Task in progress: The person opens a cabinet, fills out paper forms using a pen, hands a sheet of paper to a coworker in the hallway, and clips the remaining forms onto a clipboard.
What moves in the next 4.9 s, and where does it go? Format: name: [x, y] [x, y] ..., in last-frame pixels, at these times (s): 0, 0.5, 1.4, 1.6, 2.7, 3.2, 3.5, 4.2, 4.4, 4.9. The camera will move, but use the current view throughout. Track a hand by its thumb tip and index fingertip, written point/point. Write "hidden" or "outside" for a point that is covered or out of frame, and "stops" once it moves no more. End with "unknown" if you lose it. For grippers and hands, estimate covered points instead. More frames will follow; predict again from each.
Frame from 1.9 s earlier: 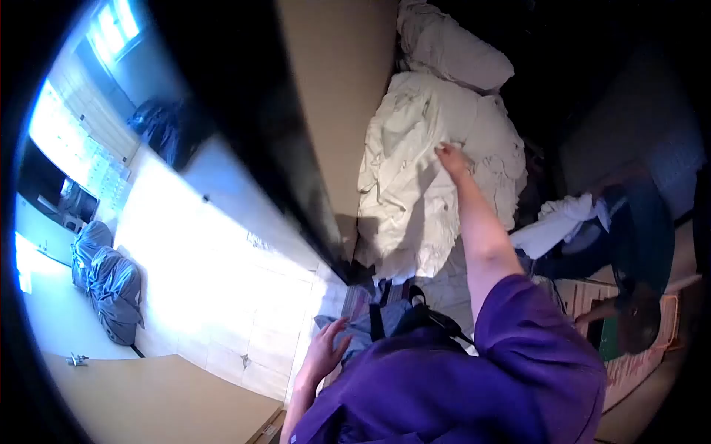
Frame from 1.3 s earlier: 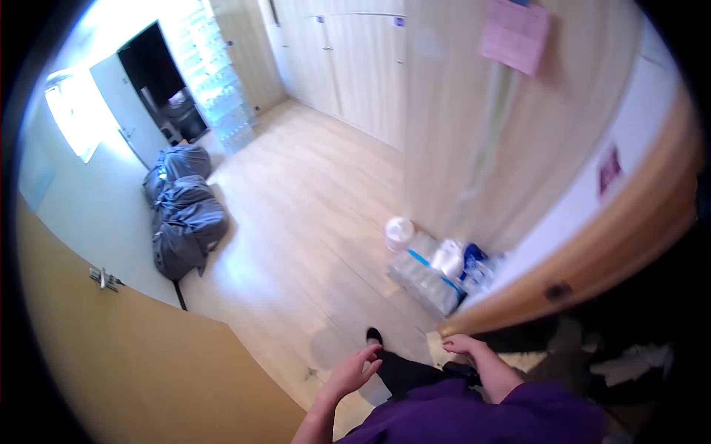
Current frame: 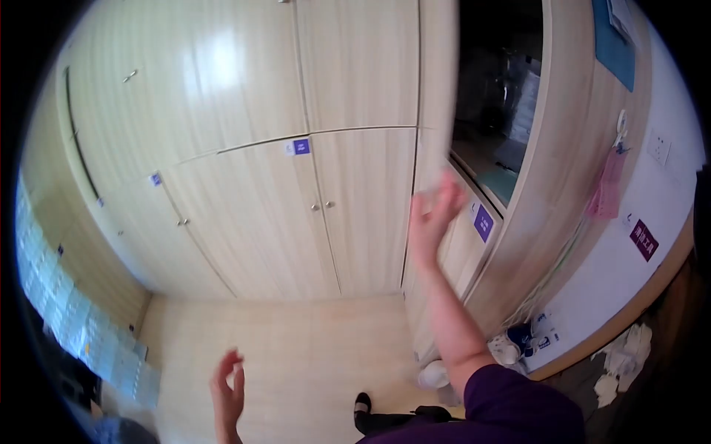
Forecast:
light wood cabinet door: [439, 72] [341, 65] [401, 85] stops
black and clear pen: hidden [470, 135] [499, 109] [497, 109] [500, 128] [483, 132] [483, 129] [504, 116] [514, 108] [547, 90]
white remote control: hidden hidden [504, 127] [504, 127] [514, 141] [527, 148] stops
printed paper form with green back: hidden [502, 148] [502, 148] [502, 148] [502, 148] [502, 148] [491, 150] [509, 146] [515, 140] [546, 130]
left hand: [238, 368]/[233, 353] [296, 140]/[277, 122] [450, 138]/[454, 135] [474, 147]/[487, 142] [446, 153]/[460, 140] [448, 155]/[455, 144] [448, 155]/[455, 143] [461, 145]/[472, 133] [468, 150]/[482, 145] [465, 150]/[479, 146]
right hand: [416, 197]/[447, 172] [416, 166]/[411, 155] [497, 104]/[501, 110] [494, 106]/[499, 111] [495, 133]/[507, 131] [472, 144]/[491, 144] [473, 141]/[488, 141] [507, 122]/[504, 120] [518, 115]/[513, 111] [548, 97]/[544, 92]

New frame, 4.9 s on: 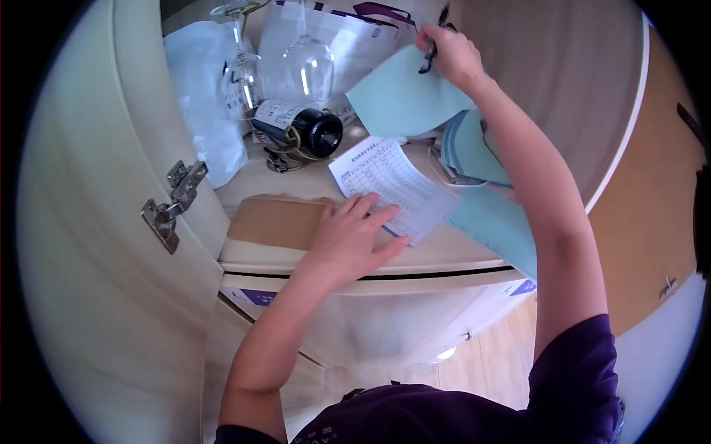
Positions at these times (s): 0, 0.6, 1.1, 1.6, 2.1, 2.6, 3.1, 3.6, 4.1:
black and clear pen: [434, 40] [531, 58] [392, 243] [393, 219] [345, 189] [354, 168] stops
printed paper form with green back: [409, 98] [445, 54] [348, 220] [358, 231] [360, 238] [357, 243] [356, 244] [354, 243] hidden
printed paper form: [394, 189] [397, 185] [379, 175] stops
brown cardboard piece: [280, 222] [280, 222] [337, 264] [329, 262] [329, 260] [329, 263] [329, 264] [328, 264] hidden
left hand: [400, 244]/[391, 210] [392, 222]/[377, 176] [357, 304]/[338, 268] [348, 299]/[344, 268] [352, 299]/[344, 265] stops
right hand: [440, 51]/[428, 44] [516, 18]/[519, 18] [388, 265]/[387, 261] [370, 249]/[357, 225] [292, 197]/[302, 213] [300, 204]/[322, 216] [300, 211]/[323, 219] [302, 207]/[322, 216] [306, 206]/[324, 217]

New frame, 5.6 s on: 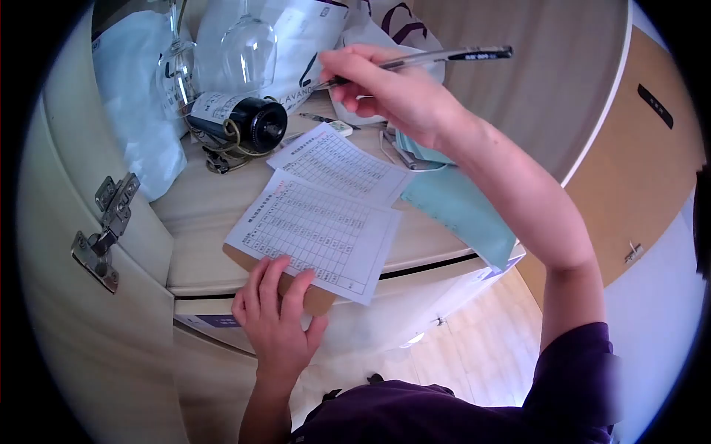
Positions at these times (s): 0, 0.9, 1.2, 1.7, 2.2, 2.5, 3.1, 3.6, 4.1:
black and clear pen: [411, 62] [405, 148] [359, 109] [310, 183] [309, 172] [304, 172] [304, 170] [300, 179] [300, 180]
printed paper form with green back: [317, 233] [315, 234] [312, 233] [312, 247] [294, 242] stops
right hand: [325, 63]/[324, 82] [314, 151]/[308, 171] [276, 118]/[288, 155] [247, 211]/[256, 225] [255, 195]/[273, 220] [256, 205]/[273, 226] [258, 206]/[276, 228] [260, 200]/[276, 224] [265, 203]/[275, 222]

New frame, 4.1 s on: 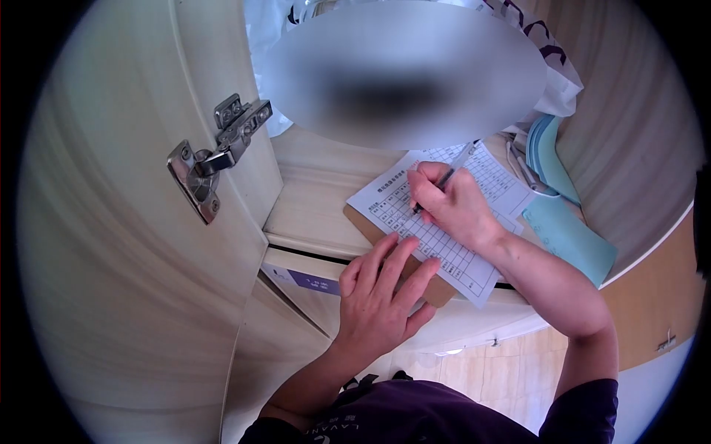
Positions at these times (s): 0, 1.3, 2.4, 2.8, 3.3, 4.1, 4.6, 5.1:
black and clear pen: [453, 168] [478, 189] [465, 161] [465, 161] [467, 159] [459, 157] [473, 162] [469, 161]
printed paper form with green back: [428, 229] [445, 230] [425, 222] [426, 224] [452, 226] [455, 229] [426, 226] hidden
left hand: [428, 306]/[432, 264] [434, 299]/[432, 258] [431, 301]/[429, 258] [431, 301]/[428, 259] [441, 300]/[431, 260] [442, 297]/[431, 257] [430, 299]/[430, 260] unknown

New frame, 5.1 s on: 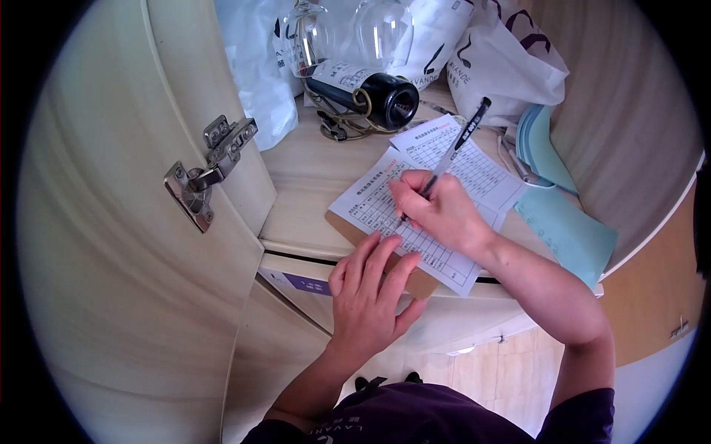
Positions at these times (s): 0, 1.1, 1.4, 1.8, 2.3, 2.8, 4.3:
black and clear pen: [448, 158] [455, 154] [451, 159] [448, 156] [472, 143] [405, 139] [404, 138]
right hand: [394, 188]/[404, 210] [405, 185]/[410, 207] [399, 187]/[406, 210] [400, 192]/[404, 210] [404, 144]/[409, 172] [352, 164]/[369, 185] [357, 172]/[370, 188]

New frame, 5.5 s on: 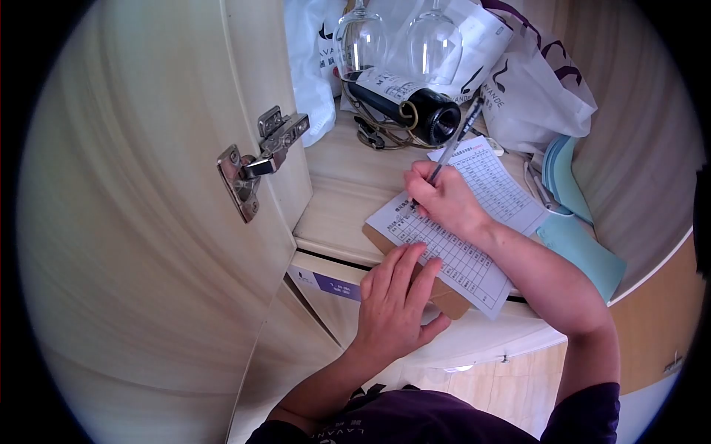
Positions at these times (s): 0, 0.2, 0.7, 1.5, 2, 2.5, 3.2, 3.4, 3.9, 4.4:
black and clear pen: [449, 150] [447, 151] [448, 151] [453, 152] [457, 148] [461, 148] [507, 128] [495, 146] [491, 151] [500, 139]
printed paper form with green back: [444, 248] [444, 248] [444, 248] [445, 247] [445, 246] [445, 246] [450, 242] [449, 242] [450, 243] [465, 261]
printed paper form: [490, 186] [490, 186] [490, 186] [490, 186] [490, 186] [490, 186] [490, 186] [490, 186] [490, 186] [483, 201]
brown cardboard piece: [417, 273] [416, 273] [416, 273] [417, 273] [417, 273] [417, 274] [417, 278] [422, 282] [427, 289] [439, 311]
right hand: [406, 181]/[412, 197] [407, 184]/[412, 200] [407, 182]/[412, 197] [409, 178]/[416, 197] [414, 172]/[421, 191] [418, 173]/[422, 189] [459, 127]/[460, 154] [450, 147]/[453, 170] [440, 149]/[444, 173] [449, 146]/[453, 171]

